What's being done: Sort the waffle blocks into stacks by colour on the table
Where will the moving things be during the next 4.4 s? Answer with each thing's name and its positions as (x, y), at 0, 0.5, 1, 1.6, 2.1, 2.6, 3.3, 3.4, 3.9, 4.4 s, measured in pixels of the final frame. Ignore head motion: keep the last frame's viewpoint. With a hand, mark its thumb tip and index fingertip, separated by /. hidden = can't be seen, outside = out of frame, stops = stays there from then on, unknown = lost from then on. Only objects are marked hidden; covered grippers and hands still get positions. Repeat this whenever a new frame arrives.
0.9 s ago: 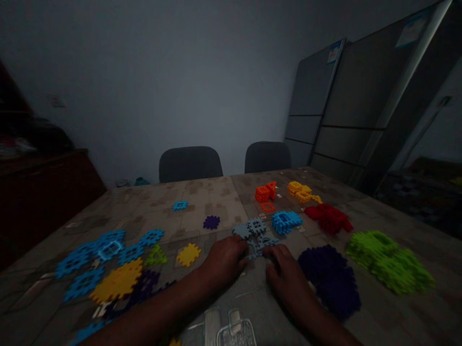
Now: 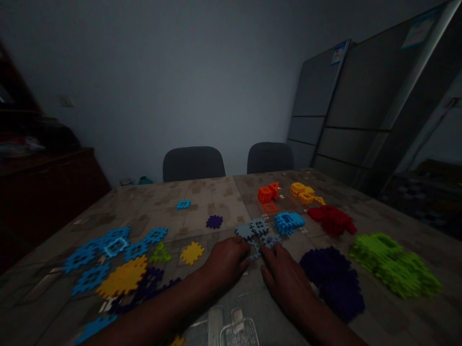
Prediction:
grey waffle blocks: (257, 235) (257, 235) (261, 234) (266, 238) (259, 237) (257, 244) (259, 243) (259, 243) (259, 243) (258, 238)
left hand: (244, 262)/(246, 261) (246, 262)/(248, 261) (264, 255)/(264, 245) (257, 236)/(264, 231) (247, 234)/(254, 225) (268, 226)/(268, 218) (269, 229)/(268, 224) (269, 229)/(268, 224) (268, 227)/(268, 222) (249, 226)/(253, 221)
right hand: (267, 266)/(259, 250) (271, 270)/(261, 252) (276, 257)/(274, 234) (273, 256)/(271, 234) (266, 249)/(269, 232) (270, 253)/(266, 231) (270, 252)/(270, 231) (269, 253)/(270, 231) (269, 251)/(269, 232) (276, 253)/(270, 230)

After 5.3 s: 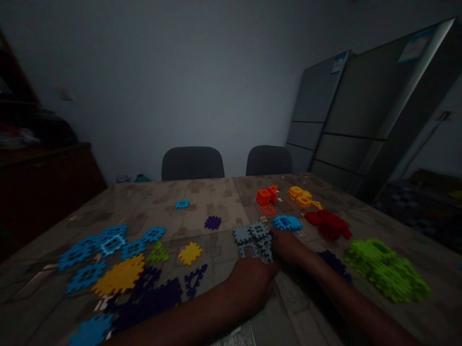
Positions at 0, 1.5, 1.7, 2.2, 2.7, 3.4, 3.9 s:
left hand: (269, 287)/(276, 277) (226, 259)/(231, 253) (233, 271)/(236, 270) (237, 267)/(243, 263) (231, 266)/(238, 264) (152, 271)/(159, 264) unknown
right hand: (268, 241)/(269, 240) (268, 266)/(265, 240) (267, 265)/(265, 240) (270, 264)/(266, 240) (269, 262)/(264, 244) (270, 263)/(263, 245) (271, 245)/(263, 235)

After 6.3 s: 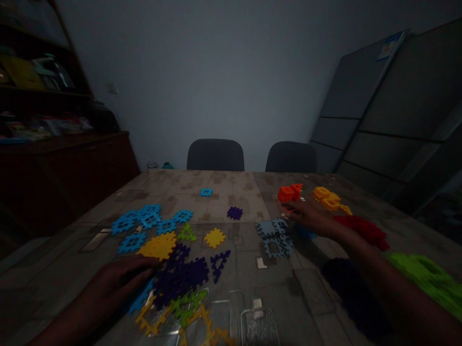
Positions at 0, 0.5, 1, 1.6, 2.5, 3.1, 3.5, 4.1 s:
purple four-hole square block: hidden hidden hidden hidden (239, 305) (243, 300) (259, 305) (267, 309)
large solid purple block: (192, 274) (192, 274) (192, 274) (192, 274) (196, 273) (198, 273) (204, 271) (225, 289)
right hand: (287, 214)/(278, 206) (270, 218)/(276, 214) (279, 222)/(277, 213) (253, 322)/(240, 315) (270, 299)/(259, 284) (243, 323)/(246, 288) (255, 331)/(256, 284) (265, 335)/(259, 285)

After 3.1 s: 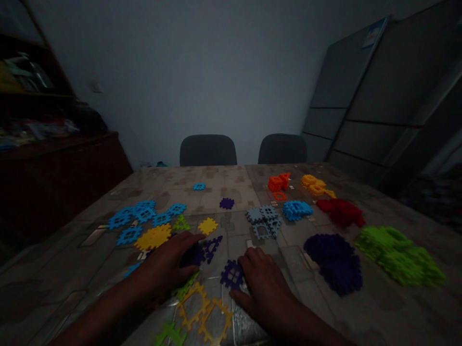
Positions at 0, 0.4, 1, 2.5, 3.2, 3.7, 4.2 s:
purple four-hole square block: (232, 275) (246, 277) (252, 279) (338, 240) (332, 242) hidden hidden
large solid purple block: (192, 257) (197, 253) (216, 267) (222, 272) (276, 290) (308, 275) (351, 272)
left hand: (194, 263)/(205, 237) (198, 257)/(209, 233) (208, 277)/(221, 251) (210, 284)/(222, 249) (258, 302)/(282, 265) (297, 288)/(318, 253) (336, 277)/(364, 260)
right hand: (234, 294)/(236, 266) (243, 299)/(245, 262) (252, 301)/(248, 263) (337, 249)/(324, 232) (339, 254)/(315, 233) (342, 240)/(328, 223) (371, 253)/(359, 246)

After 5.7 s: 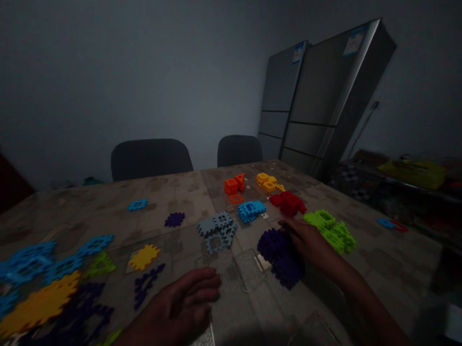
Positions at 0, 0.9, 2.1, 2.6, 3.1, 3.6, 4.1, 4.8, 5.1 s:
purple triangle block: (147, 284) (147, 284) (147, 284) (147, 284) (147, 284) (158, 294) (165, 298) (165, 301) (172, 306)
large solid yellow block: (43, 304) (43, 304) (43, 304) (43, 304) (43, 304) hidden hidden outside outside
left hand: (206, 303)/(211, 277) (255, 260)/(250, 250) (237, 269)/(236, 259) unknown
right hand: (290, 232)/(275, 227) (309, 248)/(311, 257) (306, 245)/(301, 245) (306, 239)/(297, 234) (176, 296)/(148, 299) (173, 296)/(159, 287) (184, 294)/(167, 295) (187, 291)/(162, 296) (195, 292)/(165, 299)

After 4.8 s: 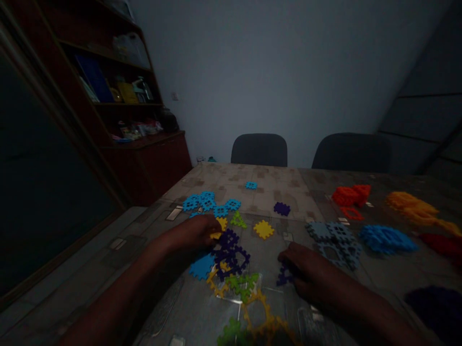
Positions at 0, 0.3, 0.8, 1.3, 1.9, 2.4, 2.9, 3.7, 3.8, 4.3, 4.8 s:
purple triangle block: (284, 275) (291, 283) (288, 282) hidden hidden hidden hidden hidden hidden (298, 284) (298, 284)
purple pentagon frame block: (238, 259) (238, 259) (238, 259) (237, 260) (241, 255) (268, 265) stops
purple square frame block: (228, 240) (228, 240) (229, 239) (226, 235) (228, 222) (251, 239) (243, 249) (244, 249) (243, 249) (259, 248) hidden
large solid yellow block: (219, 227) (212, 232) (195, 245) stops
left hand: (210, 240)/(222, 234) (210, 253)/(228, 239) (227, 235)/(231, 228) (223, 226)/(223, 224) (225, 222)/(224, 214) (252, 240)/(241, 234) (235, 238)/(238, 235) (235, 260)/(247, 241) (235, 260)/(248, 241) (252, 263)/(258, 224) (265, 285)/(268, 239)
right hand: (304, 281)/(281, 268) (311, 286)/(284, 273) (308, 287)/(285, 274) (260, 272)/(250, 265) (255, 261)/(258, 257) (282, 259)/(289, 270) (281, 276)/(271, 253) (284, 280)/(261, 262) (282, 280)/(260, 258) (294, 265)/(278, 237) (296, 264)/(280, 243)

